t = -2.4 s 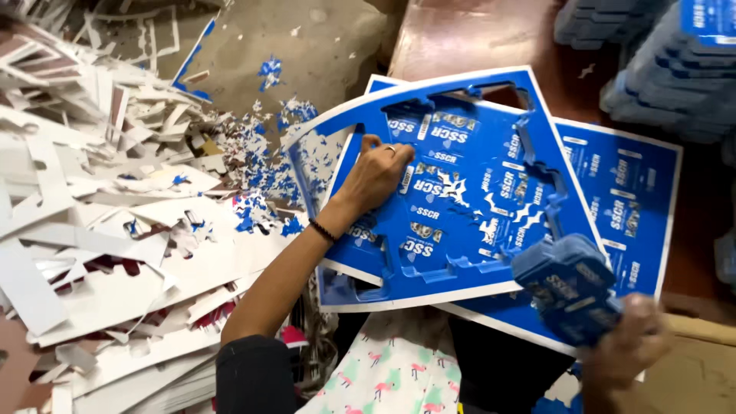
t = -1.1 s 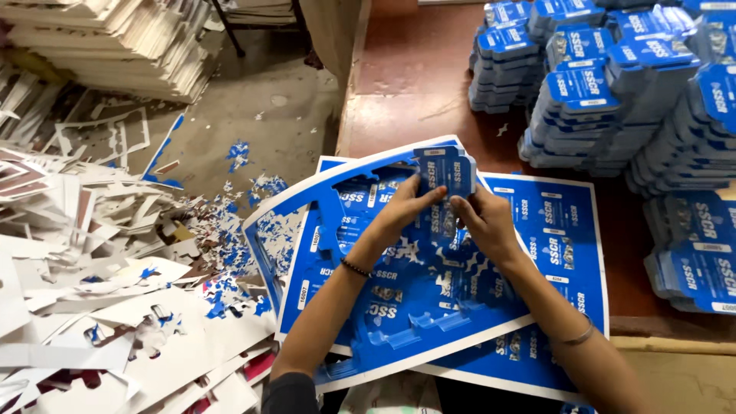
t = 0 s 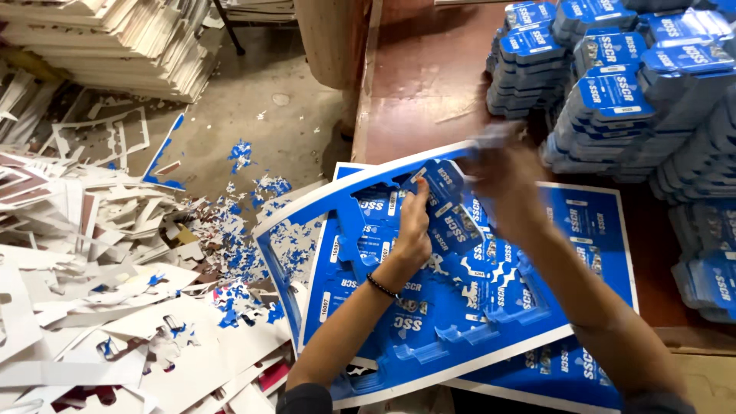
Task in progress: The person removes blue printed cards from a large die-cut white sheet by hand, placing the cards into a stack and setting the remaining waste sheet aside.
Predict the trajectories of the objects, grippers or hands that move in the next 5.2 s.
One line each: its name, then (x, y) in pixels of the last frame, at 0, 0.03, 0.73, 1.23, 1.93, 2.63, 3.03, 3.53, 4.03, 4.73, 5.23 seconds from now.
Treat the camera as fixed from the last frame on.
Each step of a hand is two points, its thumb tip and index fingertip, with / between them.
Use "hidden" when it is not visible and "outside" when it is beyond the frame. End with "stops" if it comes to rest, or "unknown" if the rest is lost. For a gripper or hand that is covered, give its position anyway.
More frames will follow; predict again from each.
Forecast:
bunch of small blue printed cards: (458, 198) (441, 182) (453, 197) (509, 47) (532, 35) (538, 46) stops
blue cut-out waste frame: (412, 276) (412, 276) (412, 276) (412, 276) (412, 276) (419, 279) (416, 284) (382, 297) (644, 292) (472, 277) outside
left hand: (424, 185)/(440, 181) (425, 190)/(439, 180) (462, 198)/(443, 181) (430, 176)/(401, 161) (438, 177)/(413, 163) (409, 160)/(399, 154) (267, 286)/(280, 280) (212, 349)/(218, 317) (401, 346)/(404, 266) (184, 408)/(179, 326) outside
right hand: (520, 145)/(484, 150) (470, 171)/(429, 164) (474, 188)/(476, 180) (521, 51)/(518, 57) (554, 46)/(557, 47) (489, 194)/(517, 169) (509, 257)/(539, 251) (546, 254)/(537, 237) outside outside outside

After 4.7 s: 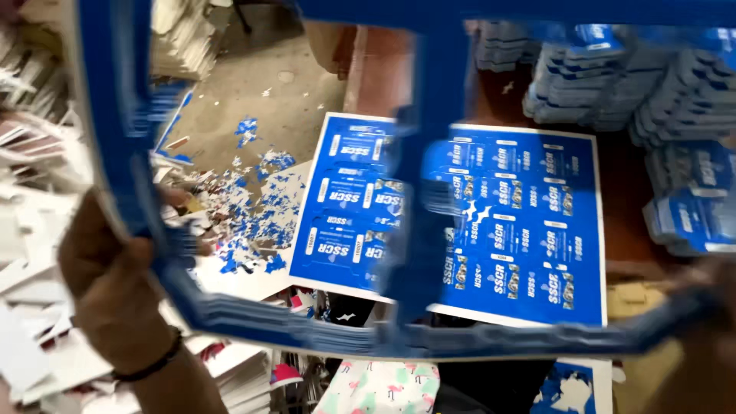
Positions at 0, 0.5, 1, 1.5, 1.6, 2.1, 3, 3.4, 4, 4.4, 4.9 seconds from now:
blue cut-out waste frame: (420, 184) outside outside outside outside hidden hidden hidden hidden hidden hidden
stack of large blue printed die-cut sheets: (454, 219) (454, 219) (454, 219) (442, 245) (449, 251) (460, 236) (441, 218) (454, 212) (452, 211) (453, 205) (460, 203)
left hand: (153, 232)/(153, 184) outside (713, 384)/(709, 336) (356, 157)/(357, 152) (335, 178)/(333, 178) (333, 172)/(340, 178) (324, 93)/(333, 121) (326, 98)/(338, 131) (320, 91)/(326, 113) (325, 87)/(322, 105) (337, 97)/(338, 113)
right hand: (670, 243)/(663, 220) outside/(717, 404) outside (697, 372)/(694, 356) (632, 295)/(655, 276) (559, 212)/(611, 189) (358, 106)/(367, 113) (357, 114)/(361, 114) (354, 110)/(361, 110) (352, 108)/(359, 103) (355, 103)/(361, 103)

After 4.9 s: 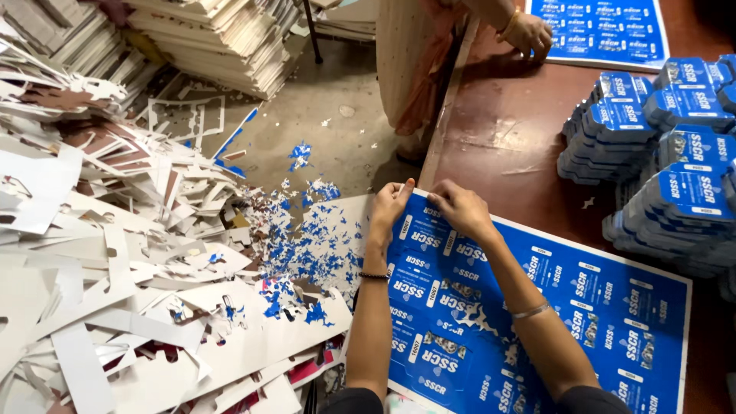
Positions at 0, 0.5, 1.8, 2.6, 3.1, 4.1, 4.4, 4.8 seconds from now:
stack of large blue printed die-cut sheets: (529, 325) (525, 326) (523, 326) (525, 323) (520, 346) (509, 327) (518, 321) (520, 328)
bunch of larger blue printed cards: hidden hidden hidden (452, 245) (460, 266) (445, 260) (442, 285) (452, 295)
left hand: (412, 181)/(408, 192) (404, 185)/(414, 200) (392, 207)/(396, 221) (410, 187)/(406, 186) (466, 213)/(442, 220) (411, 225)/(404, 201) stops
right hand: (432, 197)/(436, 194) (430, 196)/(432, 199) (406, 218)/(421, 222) (405, 230)/(420, 230) (408, 267)/(416, 261) (387, 265)/(389, 258) (390, 317)/(386, 300) (431, 314)/(415, 301)

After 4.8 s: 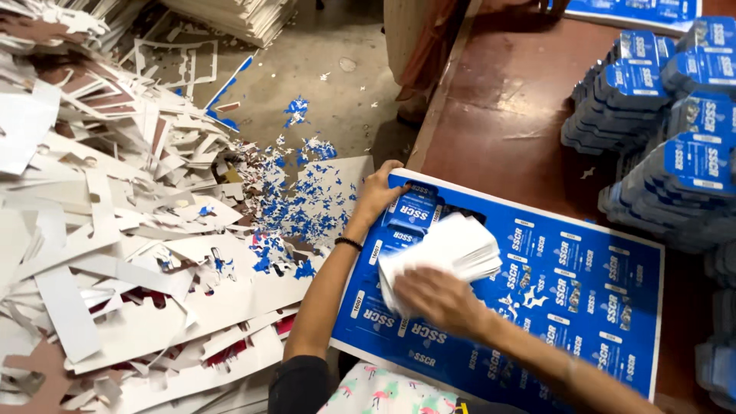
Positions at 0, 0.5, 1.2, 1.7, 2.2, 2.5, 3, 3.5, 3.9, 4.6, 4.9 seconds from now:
bunch of larger blue printed cards: (440, 259) (434, 218) (446, 214) (516, 173) (559, 261) (564, 264) (575, 259) (566, 264) (559, 253) (567, 259) (569, 267)
left hand: (408, 186)/(399, 165) (403, 176)/(383, 155) (430, 251)/(401, 219) (444, 259)/(405, 217) (519, 252)/(517, 227) (523, 269)/(529, 224) (528, 254)/(528, 230) (531, 262)/(529, 242) (523, 247)/(518, 228) (536, 264)/(534, 219) (531, 273)/(535, 203)
right hand: (418, 276)/(403, 263) (444, 229)/(444, 211) (403, 224)/(391, 205) (549, 156)/(573, 133) (617, 280)/(635, 250) (590, 292)/(627, 255) (592, 287)/(656, 262) (563, 273)/(568, 265) (564, 266)/(577, 255) (567, 269)/(586, 253) (563, 274)/(585, 240)

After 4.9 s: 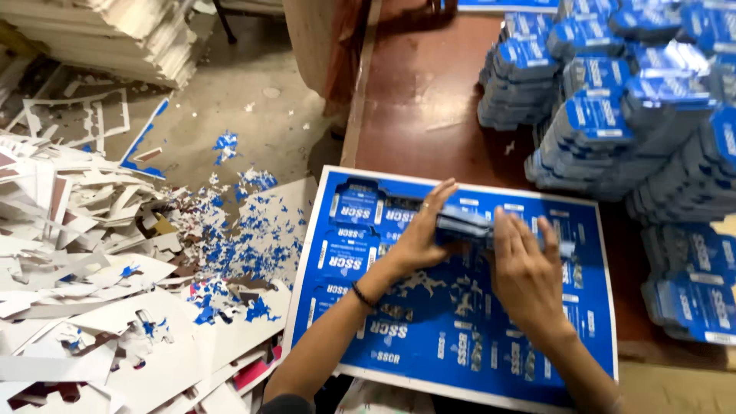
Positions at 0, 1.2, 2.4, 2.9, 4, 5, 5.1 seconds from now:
bunch of larger blue printed cards: (495, 232) (495, 226) (505, 217) (496, 220) (470, 220) (469, 211) (468, 212)
left hand: (466, 247)/(453, 181) (461, 233)/(460, 218) (467, 233)/(462, 213) (460, 229)/(448, 208) (442, 226)/(436, 191) (429, 209)/(423, 192) (429, 209)/(426, 192)
right hand: (491, 240)/(501, 204) (484, 226)/(491, 221) (566, 220)/(611, 144) (527, 242)/(540, 227) (475, 233)/(477, 209) (499, 232)/(509, 209) (507, 229)/(511, 212)

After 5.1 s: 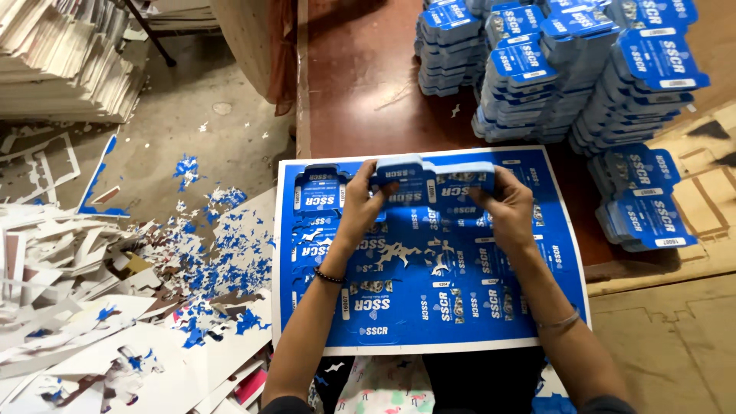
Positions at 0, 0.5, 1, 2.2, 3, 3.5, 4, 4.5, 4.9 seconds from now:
stack of large blue printed die-cut sheets: (425, 247) (425, 247) (425, 247) (425, 247) (425, 247) (425, 247) (425, 247) (450, 255) (445, 252)
bunch of larger blue printed cards: (434, 181) (447, 199) (436, 172) (666, 193) (653, 186) (647, 179) (604, 222) hidden hidden
left hand: (398, 185)/(391, 169) (404, 191)/(412, 187) (394, 186)/(397, 176) (461, 256)/(453, 225) (459, 255)/(453, 229) (461, 256)/(454, 231) (345, 202)/(345, 190) (299, 205)/(294, 210) (304, 203)/(280, 202)
right hand: (473, 189)/(473, 172) (500, 178)/(488, 176) (467, 198)/(455, 191) (686, 189)/(678, 182) (642, 171)/(695, 166) (605, 184)/(699, 125) (547, 160)/(575, 123) (307, 224)/(321, 204) (311, 234)/(337, 216)

